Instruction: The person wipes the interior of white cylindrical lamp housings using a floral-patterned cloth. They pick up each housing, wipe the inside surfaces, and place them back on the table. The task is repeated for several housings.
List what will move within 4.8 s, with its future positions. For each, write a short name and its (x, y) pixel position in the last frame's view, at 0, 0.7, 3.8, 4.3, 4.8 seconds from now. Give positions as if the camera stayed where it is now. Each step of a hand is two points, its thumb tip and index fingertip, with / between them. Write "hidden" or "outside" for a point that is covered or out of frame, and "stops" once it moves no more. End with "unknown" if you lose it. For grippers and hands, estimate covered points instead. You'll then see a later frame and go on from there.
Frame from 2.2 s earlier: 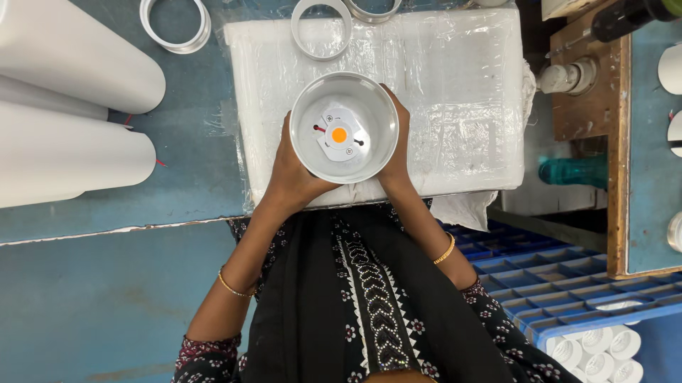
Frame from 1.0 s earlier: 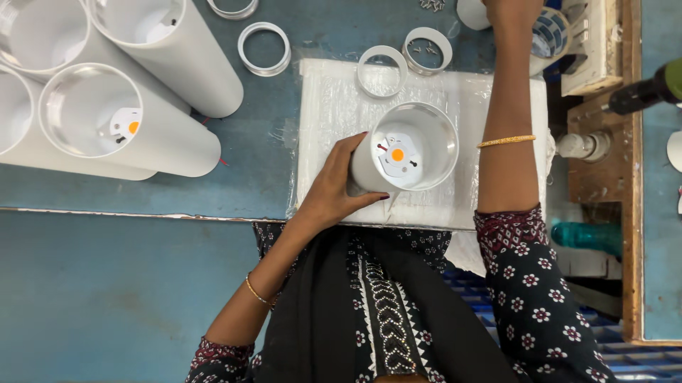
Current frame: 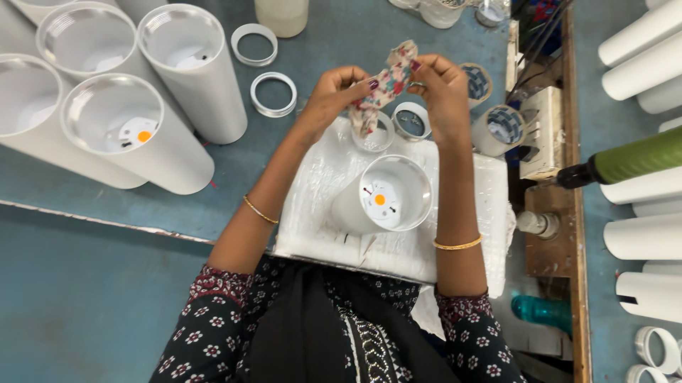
floral-patterned cloth: (384, 85) (374, 116) hidden hidden hidden
translucent plastic bottle marked I.P: (281, 15) (281, 15) hidden hidden (308, 23)
left hand: (373, 85)/(373, 86) (370, 90)/(367, 99) (348, 96)/(343, 80) (343, 92)/(340, 77) (339, 92)/(339, 80)
right hand: (420, 64)/(412, 61) (382, 109)/(379, 108) unknown

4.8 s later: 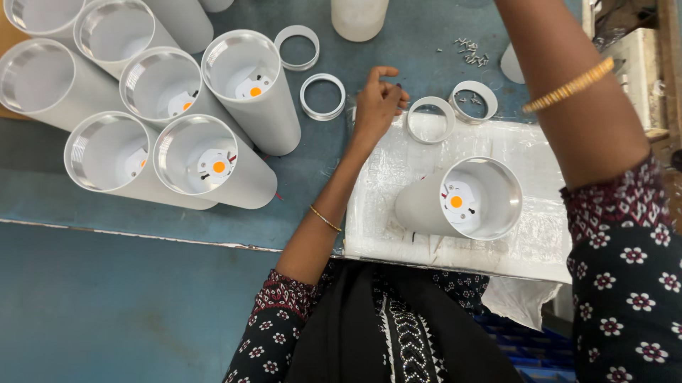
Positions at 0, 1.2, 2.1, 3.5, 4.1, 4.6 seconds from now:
white cylindrical lamp housing: (461, 201) (486, 227) (467, 197) (461, 198) stops
floral-patterned cloth: hidden (565, 242) (599, 223) (607, 313) (604, 317) (630, 338)
left hand: (397, 86)/(396, 72) (493, 271)/(501, 180) (491, 255)/(493, 154) (650, 295)/(626, 292) (641, 283)/(622, 297) (633, 292)/(627, 287)
right hand: outside (547, 245)/(543, 225) (643, 213)/(601, 213) (622, 336)/(606, 315) (624, 359)/(609, 331) outside/(677, 352)

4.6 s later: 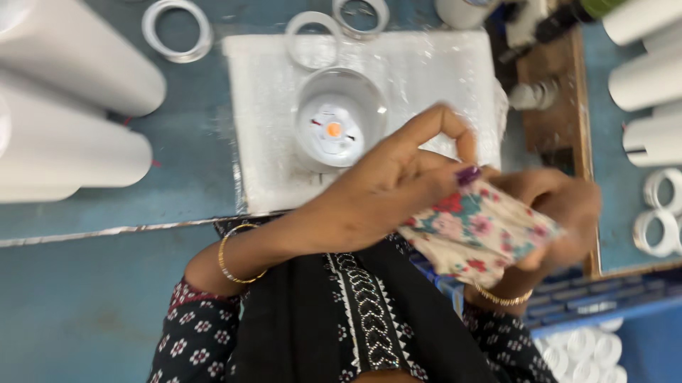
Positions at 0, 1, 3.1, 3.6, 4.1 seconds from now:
floral-patterned cloth: (474, 229) (314, 35) hidden hidden outside
left hand: (453, 182)/(459, 179) (247, 74)/(297, 48) outside outside outside
right hand: (533, 252)/(523, 231) (323, 12)/outside unknown

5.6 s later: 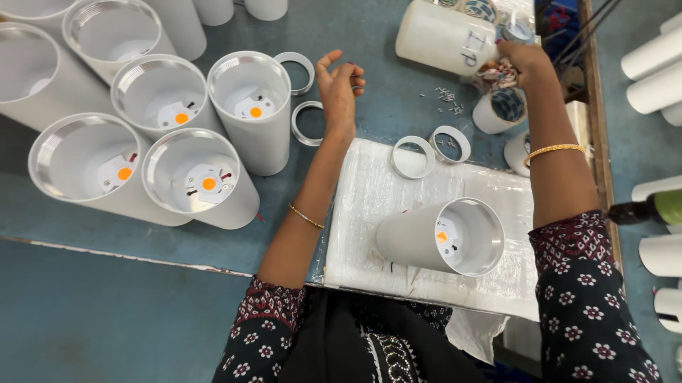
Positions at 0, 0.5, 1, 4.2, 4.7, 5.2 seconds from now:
translucent plastic bottle marked I.P: (448, 39) (418, 56) (381, 77) hidden (418, 95) (418, 95)
left hand: (350, 64)/(343, 49) (364, 67)/(355, 53) (375, 81)/(371, 66) (354, 201)/(362, 197) (356, 202)/(364, 196) (437, 278)/(426, 191)

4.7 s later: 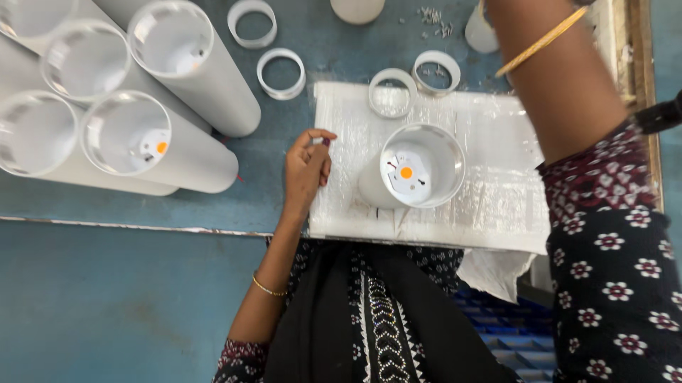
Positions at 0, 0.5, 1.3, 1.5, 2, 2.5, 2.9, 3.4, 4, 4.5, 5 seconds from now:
white cylindrical lamp housing: (412, 169) (412, 169) (442, 189) (440, 188) (440, 187) (440, 192) (441, 187) (442, 182) (445, 185) (434, 199) (450, 177)
floral-patterned cloth: hidden hidden (467, 190) (453, 181) (448, 184) (443, 194) (446, 183) (451, 179) (465, 186) (431, 201) (457, 186)
left hand: (326, 147)/(334, 139) (389, 208)/(368, 119) (444, 235)/(426, 134) (443, 233)/(423, 136) (437, 234)/(427, 137) (434, 233)/(434, 138) (438, 231)/(428, 137) (438, 227)/(426, 123) (431, 233)/(435, 128) (401, 235)/(442, 151) (436, 215)/(422, 143)

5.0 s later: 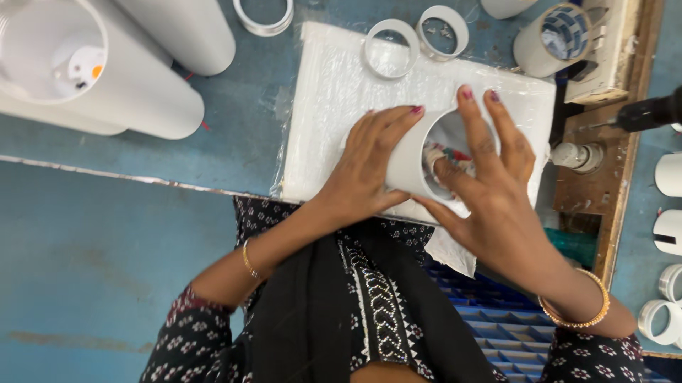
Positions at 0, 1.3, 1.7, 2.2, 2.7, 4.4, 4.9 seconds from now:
white cylindrical lamp housing: (437, 154) (423, 178) (431, 194) (432, 201) (432, 203) hidden hidden
floral-patterned cloth: (445, 166) (524, 188) (484, 197) (459, 200) (456, 201) (463, 175) (452, 182)
left hand: (417, 194)/(417, 114) (380, 216)/(434, 131) (391, 225)/(448, 147) (391, 233)/(452, 150) (396, 234)/(453, 152) unknown
right hand: (420, 204)/(433, 169) (544, 204)/(511, 187) (489, 219)/(474, 203) (487, 227)/(438, 201) (490, 225)/(437, 206) (499, 169)/(479, 148) (471, 176)/(451, 159)

